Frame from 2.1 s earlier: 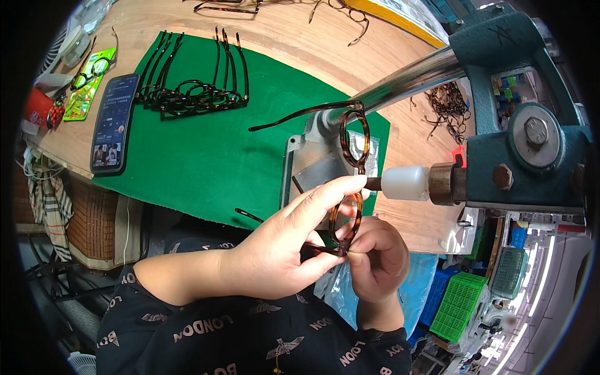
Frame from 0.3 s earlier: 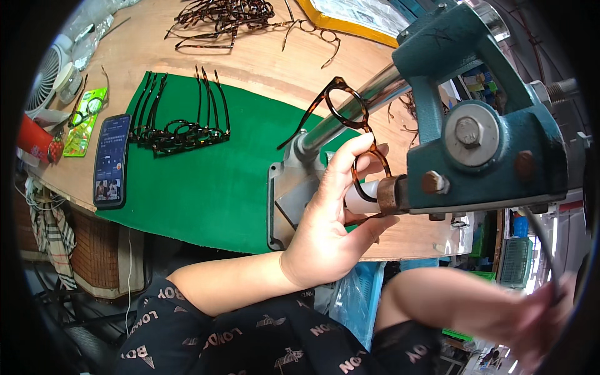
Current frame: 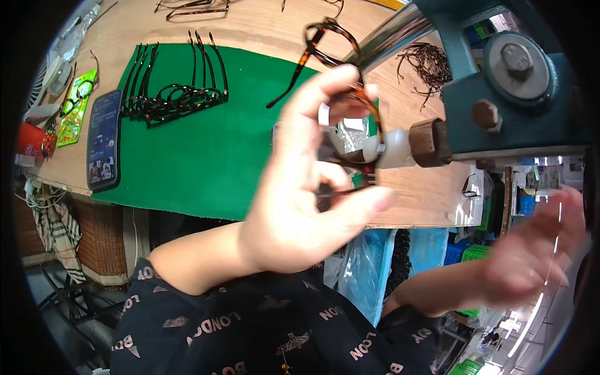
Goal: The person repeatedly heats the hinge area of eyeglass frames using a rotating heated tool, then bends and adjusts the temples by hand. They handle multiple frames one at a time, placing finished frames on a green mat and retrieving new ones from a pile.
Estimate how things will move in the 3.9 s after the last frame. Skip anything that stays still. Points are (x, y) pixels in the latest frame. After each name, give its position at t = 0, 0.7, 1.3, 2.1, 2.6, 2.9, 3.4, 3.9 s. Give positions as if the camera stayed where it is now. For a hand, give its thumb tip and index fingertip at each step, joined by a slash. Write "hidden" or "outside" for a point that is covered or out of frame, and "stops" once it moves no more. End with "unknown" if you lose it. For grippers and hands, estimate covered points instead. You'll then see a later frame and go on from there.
tortoiseshell round eyeglass frame: (356, 89) (268, 172) (302, 208) (313, 257) (310, 264) (312, 267) (311, 263) (313, 261)
left hand: (371, 190)/(340, 69) (311, 228)/(308, 200) (330, 239)/(334, 229) (331, 275)/(326, 277) (333, 279)/(328, 283) (334, 284)/(328, 287) (339, 278)/(336, 282) (345, 271)/(341, 281)
right hand: (560, 251)/(572, 216) (354, 218)/(357, 216) (354, 216)/(357, 213) (333, 226)/(338, 226) (334, 229)/(339, 224) (334, 234)/(339, 225) (341, 226)/(341, 210) (339, 205)/(332, 197)

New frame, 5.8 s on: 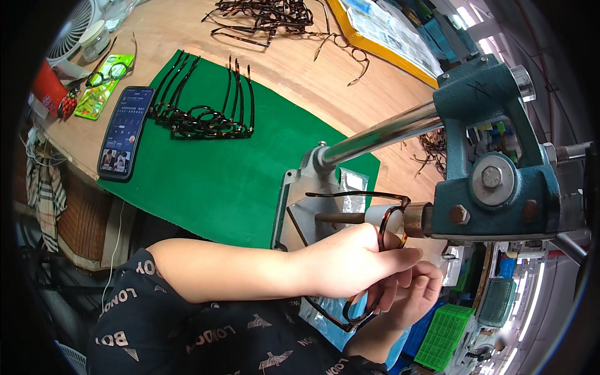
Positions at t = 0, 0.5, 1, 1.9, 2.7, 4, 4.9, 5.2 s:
tortoiseshell round eyeglass frame: (384, 258) (394, 271) (351, 217) hidden hidden hidden hidden hidden
stacked bunch of dark eyeglass frames: (202, 119) (202, 119) (202, 119) (233, 196) (406, 236) (396, 237) (386, 248) (386, 248)
tortoiseshell round eyeglass frame: hidden hidden hidden hidden hidden (202, 61) (295, 168) (303, 158)
tangled pile of tortoiseshell eyeglass frames: (258, 17) (258, 17) (258, 17) (258, 17) (265, 17) (231, 17) hidden hidden
metal press lever handle: (570, 248) (560, 244) (553, 240) (553, 240) hidden hidden hidden hidden
left hand: (418, 251)/(400, 283) (423, 250)/(414, 283) (377, 236)/(350, 259) (227, 232)/(228, 206) (325, 45)/(336, 26) (207, 111)/(224, 99) (259, 197)/(268, 140) (281, 223)/(278, 137)

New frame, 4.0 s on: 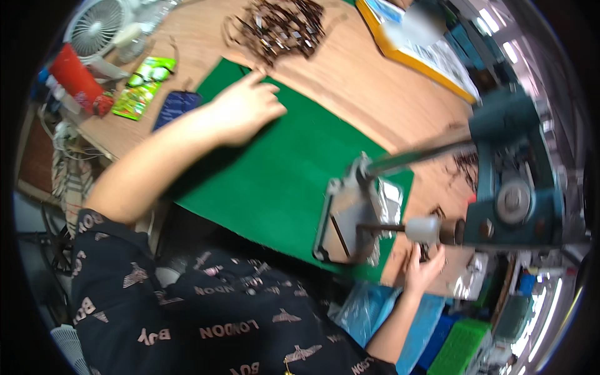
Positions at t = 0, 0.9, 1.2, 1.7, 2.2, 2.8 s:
stacked bunch of dark eyeglass frames: (427, 247) (418, 257) stops
tortoiseshell round eyeglass frame: (251, 71) (349, 181) (356, 174) (363, 190) (364, 192) (371, 191)
left hand: (257, 119)/(273, 109) (321, 207)/(324, 154) (338, 230)/(332, 151) (342, 250)/(335, 165) (340, 255)/(337, 168) (344, 265)/(348, 176)
right hand: (417, 247)/(440, 244) (366, 269)/(371, 268) (369, 271)/(373, 270) (369, 271)/(372, 269) (373, 270)/(375, 269) (367, 270)/(371, 268)

